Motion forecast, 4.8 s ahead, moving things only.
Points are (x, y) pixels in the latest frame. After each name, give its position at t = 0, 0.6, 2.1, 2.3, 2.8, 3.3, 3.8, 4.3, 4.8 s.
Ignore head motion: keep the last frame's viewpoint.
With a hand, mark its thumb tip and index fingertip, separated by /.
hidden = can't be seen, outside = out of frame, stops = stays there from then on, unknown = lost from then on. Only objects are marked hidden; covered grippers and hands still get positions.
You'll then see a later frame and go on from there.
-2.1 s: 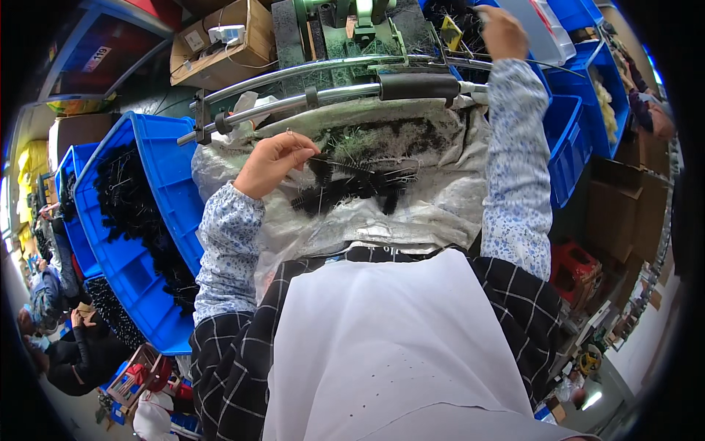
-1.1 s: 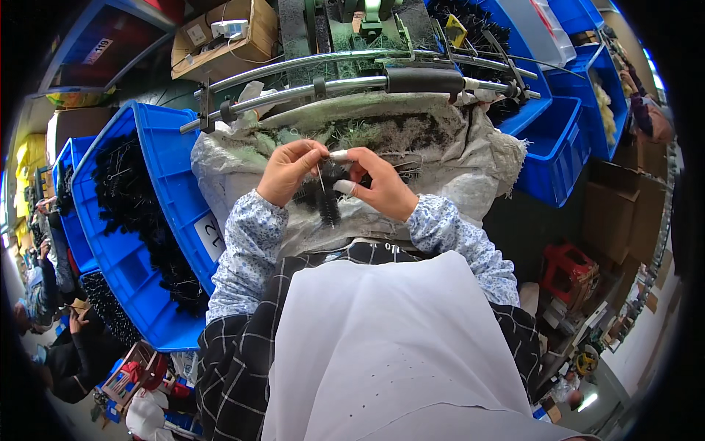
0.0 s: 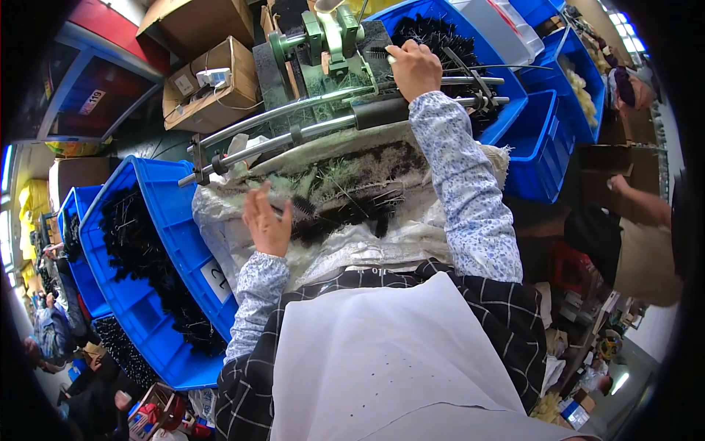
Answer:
black bristle brush with wire stem: (384, 53) (370, 47) hidden hidden hidden hidden hidden hidden hidden
black bristle brush with wire stem: hidden hidden (350, 170) (356, 144) (373, 49) (367, 49) (359, 52) (367, 49) hidden
black bristle brush with wire stem: hidden hidden hidden hidden hidden (373, 200) (335, 178) (320, 170) (339, 161)
left hand: (286, 205)/(265, 184) (308, 212)/(314, 192) (331, 184)/(330, 161) (349, 164)/(343, 143) (357, 216)/(370, 198) (368, 212)/(375, 192) (330, 193)/(331, 167) (310, 184)/(311, 164) (334, 173)/(333, 152)
right hand: (393, 57)/(389, 50) (378, 54)/(371, 45) (437, 33)/(440, 28) (387, 132)/(373, 114) (383, 56)/(379, 46) (377, 52)/(373, 45) (372, 62)/(374, 47) (379, 60)/(379, 45) (424, 39)/(426, 28)

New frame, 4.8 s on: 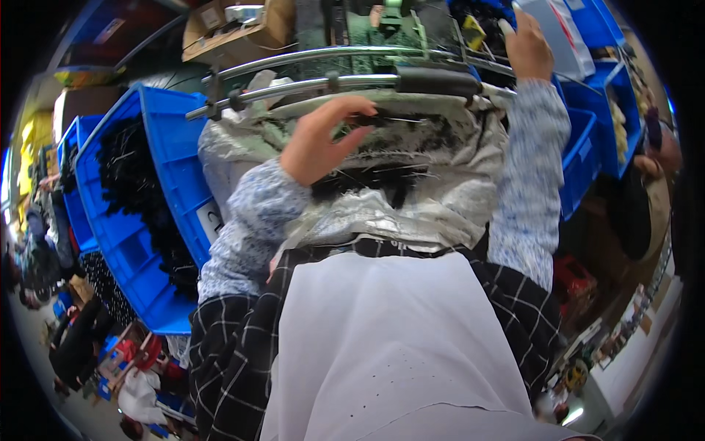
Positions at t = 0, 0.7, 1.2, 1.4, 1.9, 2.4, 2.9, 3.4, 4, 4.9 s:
black bristle brush with wire stem: (376, 120) (420, 14) (415, 4) (426, 14) (395, 11) hidden hidden hidden hidden hidden
black bristle brush with wire stem: hidden hidden (378, 163) (361, 143) (362, 122) (364, 111) (398, 61) (414, 15) (418, 14) (453, 20)
black bristle brush with wire stem: hidden hidden hidden hidden hidden hidden hidden hidden (304, 153) (347, 114)
left hand: (367, 132)/(372, 109) (349, 187)/(362, 173) (367, 173)/(377, 155) (354, 155)/(363, 133) (346, 136)/(352, 114) (350, 121)/(354, 100) (343, 137)/(339, 115) (312, 198)/(317, 176) (304, 162)/(300, 146) (325, 126)/(328, 101)
right hand: (489, 21)/(494, 11) (435, 23)/(429, 13) (431, 23)/(432, 6) (438, 27)/(444, 12) (410, 21)/(414, 12) (470, 14)/(471, 15) (409, 66)/(408, 51) (427, 20)/(420, 9) (430, 28)/(435, 12) (475, 18)/(466, 13)

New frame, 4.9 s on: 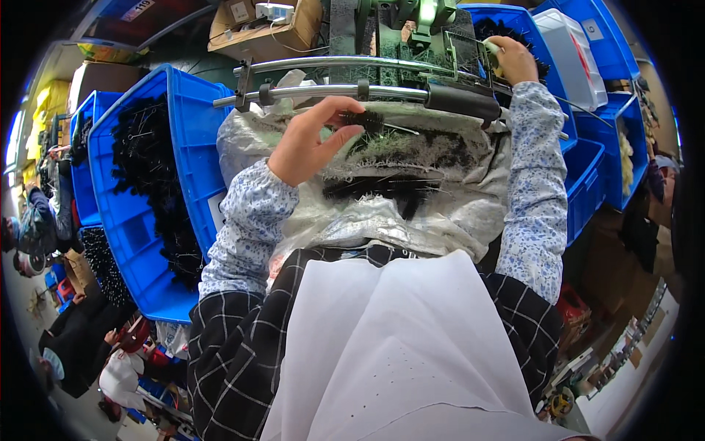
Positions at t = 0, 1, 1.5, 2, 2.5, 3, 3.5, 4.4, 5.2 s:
black bristle brush with wire stem: (373, 121) (450, 37) (459, 35) (417, 27) hidden hidden hidden hidden hidden
black bristle brush with wire stem: hidden hidden (335, 150) (364, 131) (363, 124) (414, 126) (454, 36) (449, 33) hidden
black bristle brush with wire stem: hidden hidden hidden hidden hidden hidden hidden (402, 180) (389, 154)
left hand: (351, 131)/(357, 107) (340, 204)/(347, 184) (336, 163)/(336, 141) (353, 144)/(353, 120) (350, 134)/(347, 112) (408, 137)/(414, 115) (397, 202)/(405, 179) (384, 187)/(396, 173) (360, 154)/(372, 137)
right hand: (500, 43)/(491, 38) (467, 46)/(460, 32) (467, 48)/(472, 32) (430, 39)/(435, 35) (483, 41)/(485, 39) (432, 119)/(429, 100) (467, 44)/(461, 30) (459, 47)/(464, 35) (469, 46)/(470, 45)

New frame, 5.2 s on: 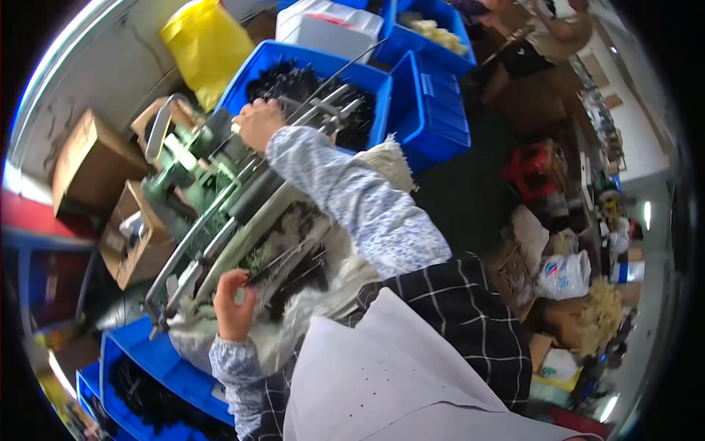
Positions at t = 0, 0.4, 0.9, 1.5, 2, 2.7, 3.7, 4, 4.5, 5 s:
black bristle brush with wire stem: (263, 271) (262, 260) (240, 172) (218, 147) (217, 149) (221, 143) hidden hidden hidden hidden
black bristle brush with wire stem: hidden hidden hidden hidden (287, 274) (268, 274) (252, 253) (258, 232) (225, 144) (219, 146)
left hand: (249, 289)/(242, 274) (251, 276)/(243, 267) (281, 282)/(272, 269) (302, 290)/(294, 274) (291, 284)/(282, 271) (270, 286)/(260, 270) (250, 268)/(240, 249) (259, 243)/(244, 224) (300, 301)/(291, 293) (289, 300)/(280, 289)
right hand: (242, 134)/(243, 131) (246, 146)/(247, 130) (259, 177)/(247, 175) (229, 145)/(225, 145) (229, 144)/(220, 144) (237, 149)/(233, 136) (266, 91)/(267, 91) (266, 233)/(252, 216) (235, 139)/(228, 134) (229, 138)/(223, 136)

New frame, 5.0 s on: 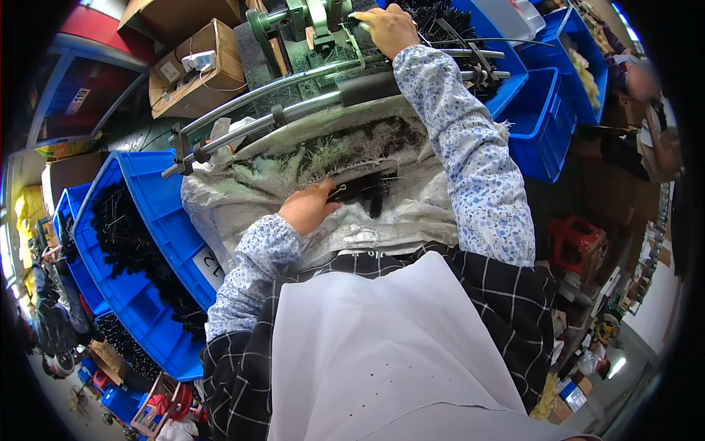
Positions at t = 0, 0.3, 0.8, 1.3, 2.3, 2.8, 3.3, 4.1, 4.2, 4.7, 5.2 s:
black bristle brush with wire stem: (350, 22) (361, 20) (328, 28) hidden hidden hidden hidden hidden hidden hidden hidden
black bristle brush with wire stem: hidden (320, 204) (326, 169) (339, 155) (351, 24) (366, 21) (320, 31) hidden hidden hidden hidden
black bristle brush with wire stem: hidden hidden hidden hidden hidden (340, 189) (337, 168) (356, 136) (360, 125) (359, 23) (350, 24)
left hand: (333, 206)/(329, 190) (314, 216)/(320, 198) (323, 183)/(325, 158) (327, 168)/(327, 146) (348, 209)/(351, 189) (328, 195)/(339, 171) (321, 183)/(330, 155) (334, 152)/(337, 124) (340, 143)/(344, 115) (368, 209)/(372, 189) (369, 208)/(373, 193)
right hand: (366, 21)/(359, 16) (374, 32)/(377, 14) (345, 36)/(346, 26) (409, 9)/(407, 6) (366, 25)/(355, 17) (379, 33)/(384, 15) (335, 39)/(338, 27) (408, 26)/(409, 9) (379, 100)/(375, 79) (374, 26)/(363, 20) (364, 25)/(353, 19)

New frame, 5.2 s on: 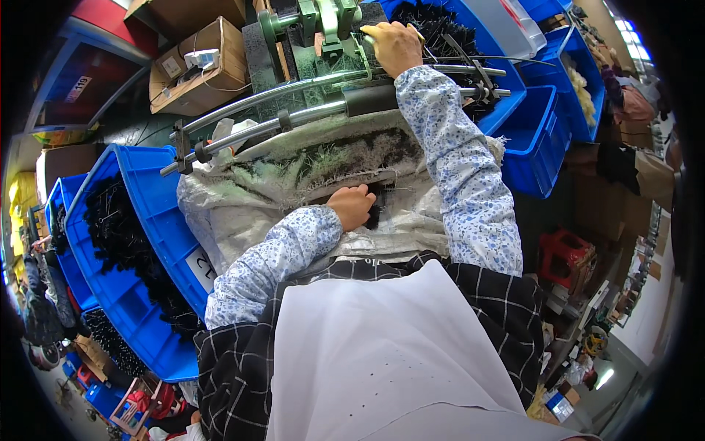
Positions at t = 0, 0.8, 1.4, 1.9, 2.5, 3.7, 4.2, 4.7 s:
black bristle brush with wire stem: (359, 33) (346, 34) (377, 29) hidden hidden hidden hidden hidden
black bristle brush with wire stem: hidden (373, 191) (324, 172) (350, 144) (366, 34) (329, 37) hidden hidden
black bristle brush with wire stem: hidden hidden hidden hidden hidden (356, 177) (352, 160) (365, 120)
left hand: (364, 217)/(369, 202) (362, 205)/(367, 194) (323, 182)/(327, 166) (348, 153)/(347, 137) (359, 219)/(365, 195) (353, 190)/(356, 171) (345, 169)/(350, 148) (357, 133)/(350, 110)
right hand: (373, 35)/(362, 28) (359, 47)/(360, 32) (395, 31)/(397, 23) (388, 107)/(378, 90) (382, 38)/(372, 28) (343, 45)/(346, 38) (401, 26)/(406, 27) (377, 124)/(366, 107)

